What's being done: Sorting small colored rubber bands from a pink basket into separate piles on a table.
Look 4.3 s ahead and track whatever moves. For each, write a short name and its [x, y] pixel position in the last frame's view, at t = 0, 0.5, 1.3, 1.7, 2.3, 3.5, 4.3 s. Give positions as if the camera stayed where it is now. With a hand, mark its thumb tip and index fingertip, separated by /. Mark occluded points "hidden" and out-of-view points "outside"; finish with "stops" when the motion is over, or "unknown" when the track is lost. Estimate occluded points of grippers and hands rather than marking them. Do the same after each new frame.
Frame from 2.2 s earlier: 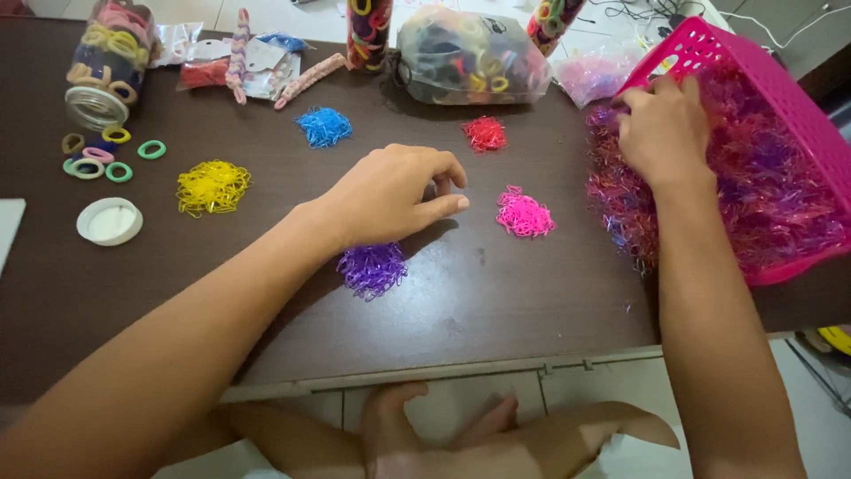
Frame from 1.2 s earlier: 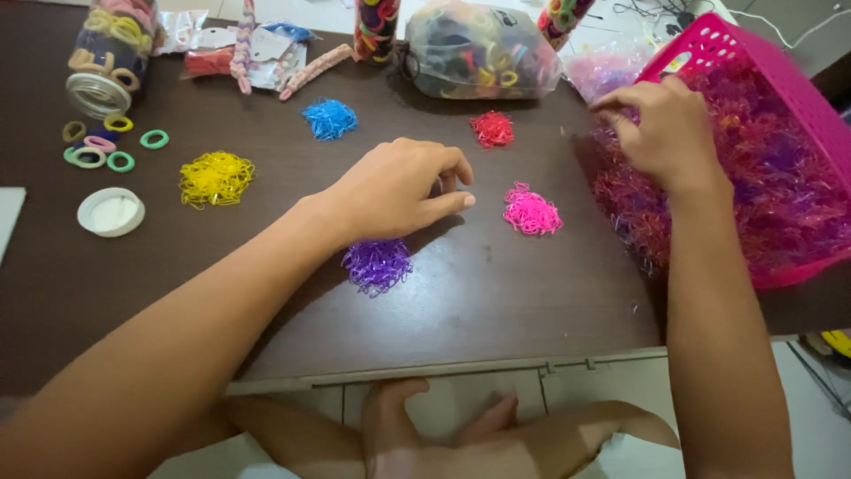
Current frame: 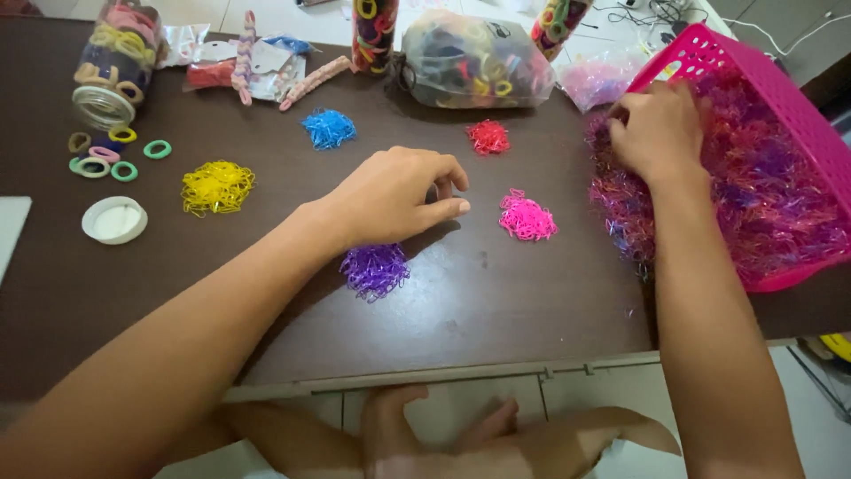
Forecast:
right hand: [609, 119]/[618, 116] [626, 128]/[614, 126] [603, 124]/[615, 117] [610, 118]/[620, 120] [597, 124]/[612, 111] [602, 124]/[594, 120] [583, 138]/[587, 127]

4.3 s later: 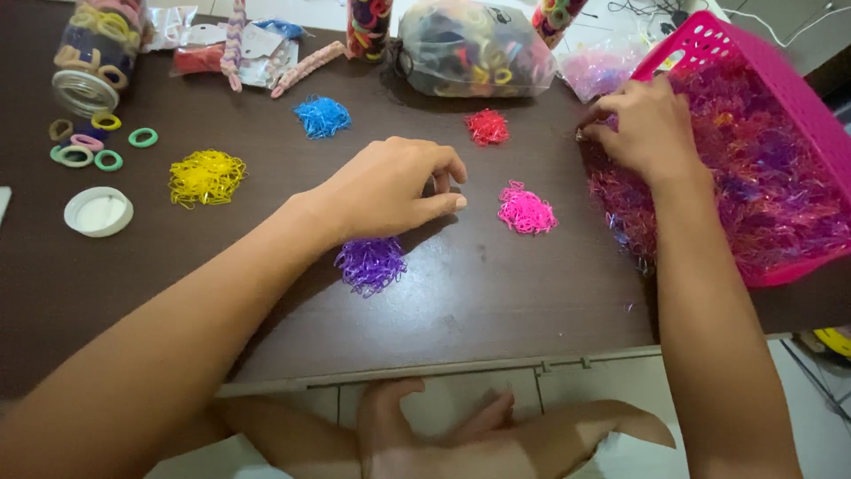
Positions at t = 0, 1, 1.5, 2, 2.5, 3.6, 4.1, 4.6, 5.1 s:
small blue rubber band: hidden hidden hidden hidden hidden [477, 170] [338, 93] hidden hidden
small red rubber band: hidden hidden hidden [578, 134] [577, 133] [577, 133] [577, 133] [557, 135] [528, 105]
left hand: [460, 201]/[457, 188] [461, 203]/[458, 187] [461, 203]/[459, 187] [462, 204]/[458, 187] [460, 205]/[457, 188] [466, 175]/[471, 163] [335, 73]/[330, 90] [380, 114]/[370, 85] [427, 179]/[427, 169]
right hand: [583, 130]/[587, 119] [590, 125]/[588, 109] [580, 138]/[585, 129] [581, 134]/[595, 132] [601, 126]/[609, 123] [477, 167]/[486, 171] [614, 101]/[619, 100] [562, 133]/[568, 125] [529, 107]/[536, 110]

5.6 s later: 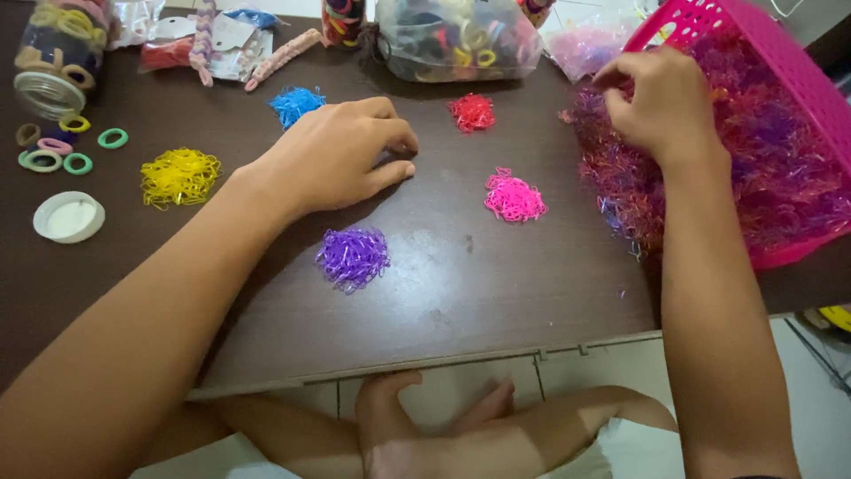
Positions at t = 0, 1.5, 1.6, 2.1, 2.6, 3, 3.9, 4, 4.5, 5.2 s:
small pink rubber band: hidden hidden [542, 126] [516, 163] hidden hidden hidden hidden hidden hidden
small purple rubber band: hidden hidden hidden hidden hidden hidden hidden hidden [564, 115] [451, 150]
left hand: [410, 170]/[411, 154] [409, 170]/[410, 155] [410, 170]/[411, 155] [409, 171]/[404, 155] [410, 170]/[409, 157] [410, 170]/[409, 154] [409, 171]/[407, 157] [409, 170]/[408, 156] [409, 172]/[406, 157] [444, 162]/[438, 160]
right hand: [613, 87]/[596, 79] [572, 113]/[563, 108] [561, 123]/[547, 120] [529, 164]/[527, 155] [563, 137]/[530, 138] [591, 117]/[590, 110] [574, 104]/[569, 97] [568, 109]/[567, 107] [569, 114]/[574, 110] [464, 147]/[463, 137]

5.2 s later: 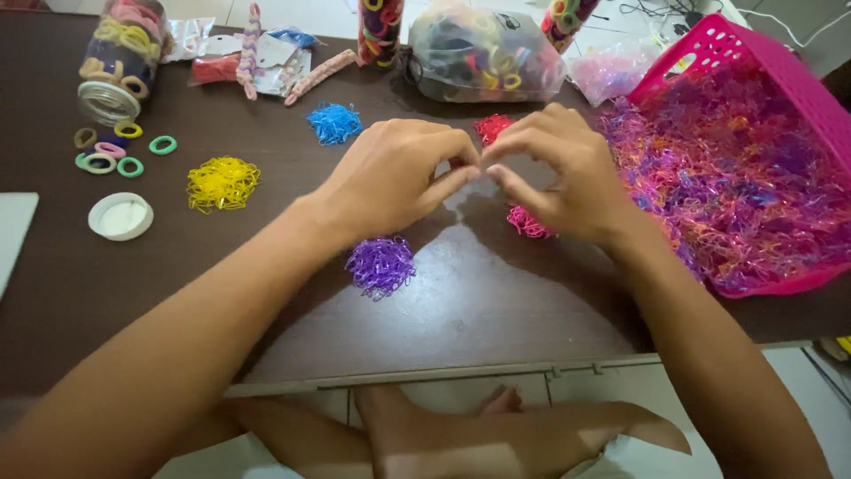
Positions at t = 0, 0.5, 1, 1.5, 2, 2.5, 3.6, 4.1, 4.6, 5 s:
small purple rubber band: [480, 166] [409, 254] hidden hidden hidden hidden hidden hidden hidden hidden
small yellow rubber band: [586, 140] [586, 140] [588, 139] [493, 159] hidden hidden hidden hidden hidden hidden
left hand: [474, 178]/[468, 175] [407, 252]/[414, 246] [421, 245]/[412, 241] [479, 193]/[482, 159] [258, 134]/[251, 122] [371, 133]/[352, 120] [437, 206]/[407, 199] stops
right hand: [492, 164]/[492, 155] [623, 130]/[621, 121] [604, 145]/[600, 131] [505, 156]/[514, 152] [537, 119]/[539, 115] [635, 125]/[624, 123] [609, 136]/[613, 126] [620, 130]/[615, 123] [623, 125]/[619, 127] [612, 136]/[605, 125]

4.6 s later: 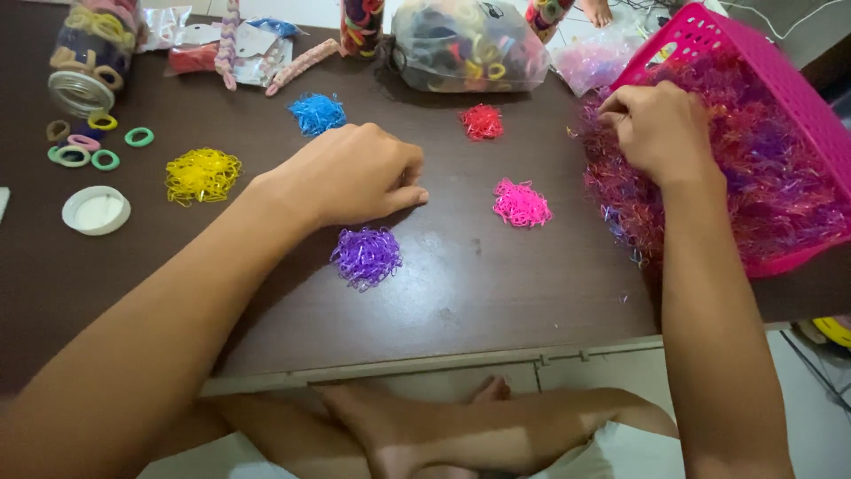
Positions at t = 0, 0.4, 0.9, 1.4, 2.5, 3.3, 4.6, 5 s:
small blue rubber band: hidden hidden hidden hidden [575, 134] [556, 118] hidden hidden
small red rubber band: [573, 132] [573, 132] [573, 132] [573, 132] hidden hidden [560, 126] [504, 94]
left hand: [421, 196]/[390, 189] [422, 198]/[394, 188] [423, 197]/[393, 191] [423, 198]/[393, 192] [425, 197]/[395, 192] [436, 194]/[428, 167] [393, 133]/[388, 107] [428, 184]/[425, 173]
right hand: [606, 112]/[602, 114] [596, 123]/[589, 112] [600, 122]/[592, 107] [598, 121]/[581, 117] [597, 135]/[579, 129] [559, 130]/[556, 113] [560, 131]/[570, 121] [507, 97]/[509, 97]

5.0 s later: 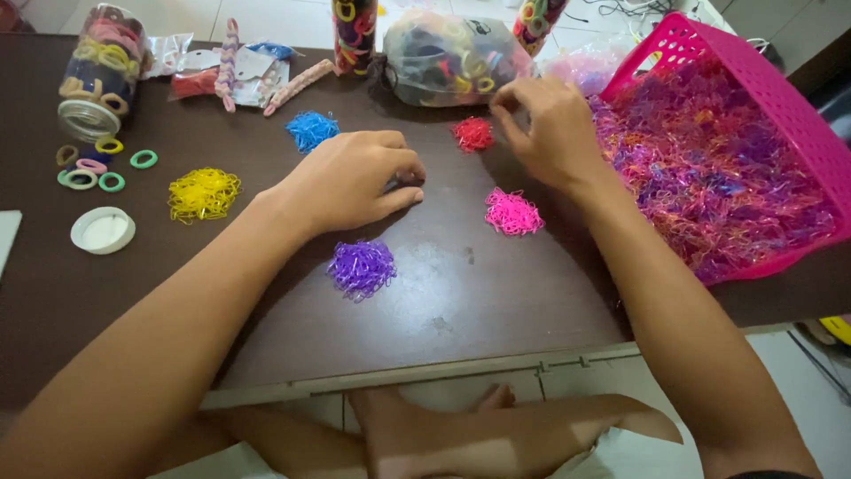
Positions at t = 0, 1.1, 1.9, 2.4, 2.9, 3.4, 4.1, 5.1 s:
left hand: [419, 195]/[417, 185] [456, 178]/[441, 129] [433, 220]/[440, 168] [424, 243]/[440, 178] [425, 240]/[440, 182] stops
right hand: [494, 110]/[496, 110] [560, 104]/[557, 103] [594, 115]/[586, 111] [571, 136]/[573, 128] [566, 135]/[568, 124] [580, 116]/[577, 108] [586, 116]/[583, 110] [562, 135]/[549, 137]

